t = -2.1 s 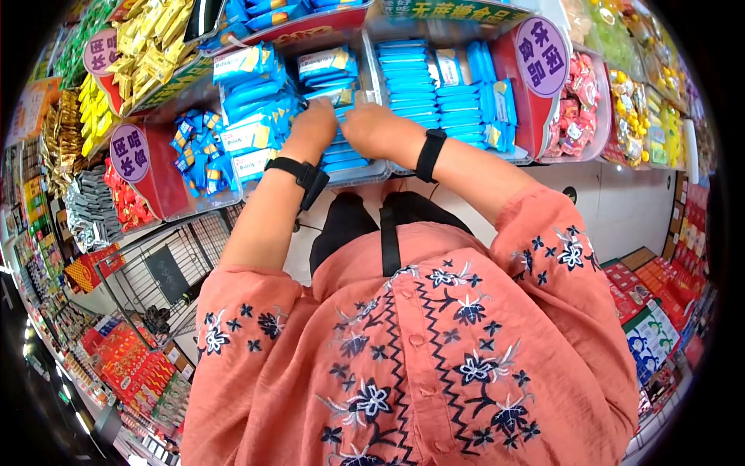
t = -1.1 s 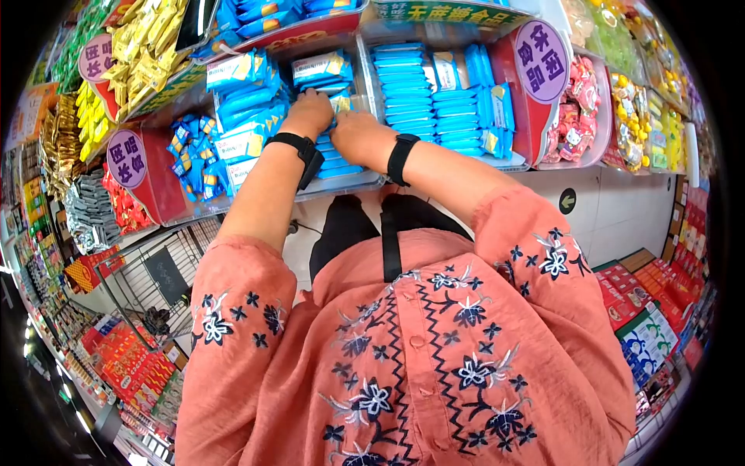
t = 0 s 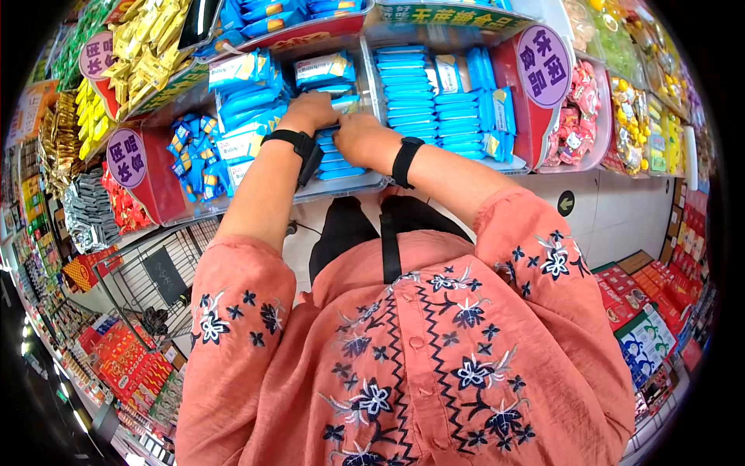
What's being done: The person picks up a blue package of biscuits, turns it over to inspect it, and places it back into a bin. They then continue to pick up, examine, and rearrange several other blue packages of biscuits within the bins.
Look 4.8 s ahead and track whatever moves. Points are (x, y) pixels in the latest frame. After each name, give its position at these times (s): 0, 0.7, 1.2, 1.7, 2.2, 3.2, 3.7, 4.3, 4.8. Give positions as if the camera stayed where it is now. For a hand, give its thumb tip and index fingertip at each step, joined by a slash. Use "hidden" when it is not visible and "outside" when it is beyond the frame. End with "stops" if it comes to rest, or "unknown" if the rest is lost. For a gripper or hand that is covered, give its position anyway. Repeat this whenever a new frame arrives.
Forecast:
blue biscuit package with white label: (324, 70) (324, 70) (317, 68) (323, 79) (323, 76) (324, 73) (325, 80) (323, 58) (336, 52)
left hand: (340, 116)/(326, 101) (339, 114)/(331, 99) (340, 114)/(335, 99) (339, 112)/(333, 101) (339, 114)/(325, 100) (330, 106)/(323, 91) (326, 101)/(313, 87) (321, 91)/(299, 72) (326, 100)/(296, 85)
right hand: (349, 147)/(343, 140) (331, 98)/(331, 97) (327, 68)/(320, 62) (327, 74)/(319, 64) (334, 86)/(328, 84) (330, 73)/(326, 67) (327, 78)/(327, 68) (326, 62)/(327, 55) (339, 60)/(346, 48)

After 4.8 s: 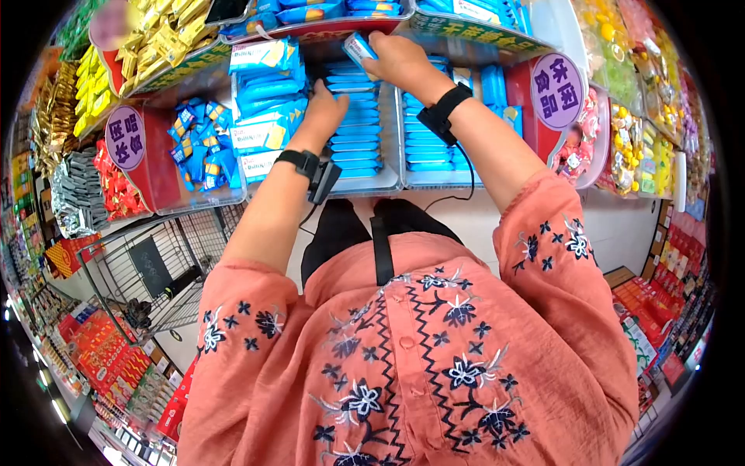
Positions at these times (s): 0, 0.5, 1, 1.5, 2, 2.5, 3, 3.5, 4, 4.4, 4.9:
blue biscuit package with white label: (360, 51) (362, 52) (362, 52) (363, 51) (362, 53) (360, 52) (341, 47) (343, 57) (357, 57) stops
left hand: (346, 98)/(315, 80) (350, 107)/(324, 94) (365, 127)/(338, 117) (354, 103)/(339, 79) (354, 99)/(346, 81) (361, 88)/(349, 65) (363, 96)/(352, 70) (361, 93)/(352, 70) (341, 69)/(345, 52) (341, 72)/(346, 58) (336, 70)/(336, 58)
right hand: (369, 61)/(376, 50) (369, 60)/(378, 50) (372, 62)/(376, 50) (371, 62)/(376, 50) (370, 61)/(377, 50) (369, 62)/(375, 50) (359, 48)/(356, 38) (368, 63)/(362, 56) (362, 92)/(358, 86) (361, 105)/(360, 101) (359, 99)/(355, 92)

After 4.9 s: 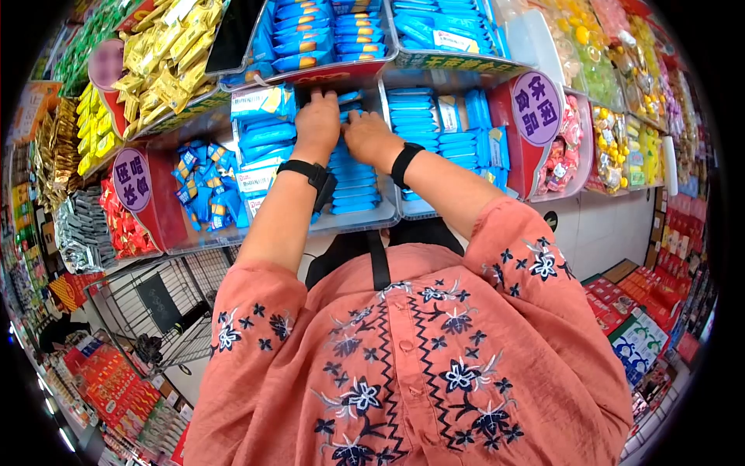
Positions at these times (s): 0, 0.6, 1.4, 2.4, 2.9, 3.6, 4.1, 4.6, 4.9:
blue biscuit package with white label: (258, 181) (258, 181) hidden (267, 187) (267, 192) (268, 196) stops
left hand: (330, 111)/(329, 99) (335, 105)/(334, 92) (277, 149)/(268, 133) (259, 184)/(240, 170) (261, 187)/(242, 170) (253, 181)/(234, 162) (340, 179)/(337, 174) (346, 186)/(350, 180) (361, 184)/(368, 178)
right hand: (353, 138)/(349, 131) (358, 143)/(353, 139) (353, 154)/(348, 145) (282, 179)/(294, 164) (276, 190)/(287, 163) (284, 179)/(290, 150) (356, 118)/(356, 114) (352, 103)/(351, 90) (350, 98)/(348, 90)

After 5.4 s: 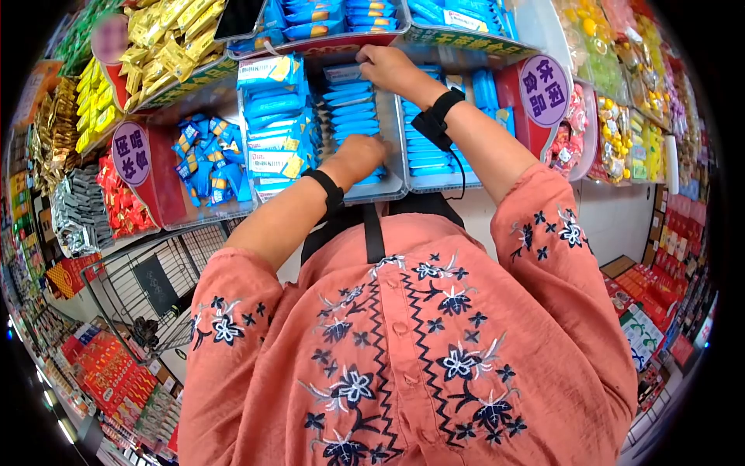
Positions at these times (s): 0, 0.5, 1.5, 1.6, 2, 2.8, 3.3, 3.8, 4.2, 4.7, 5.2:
blue biscuit package with white label: (370, 172) (349, 136) (252, 140) stops
left hand: (379, 152)/(381, 149) (343, 126)/(341, 122) (298, 99)/(290, 89) (329, 110)/(320, 98) (356, 117)/(349, 98) (350, 95)/(336, 79) (352, 87)/(325, 77) (353, 96)/(322, 90) (360, 115)/(334, 108) (369, 152)/(346, 145) (349, 154)/(337, 139)
right hand: (361, 65)/(359, 56) (361, 73)/(354, 63) (360, 80)/(354, 78) (359, 80)/(354, 78) (358, 83)/(356, 80) (359, 83)/(353, 80) (398, 67)/(389, 64) (398, 69)/(389, 65) (396, 69)/(389, 64) (397, 70)/(389, 66) (372, 83)/(367, 74)

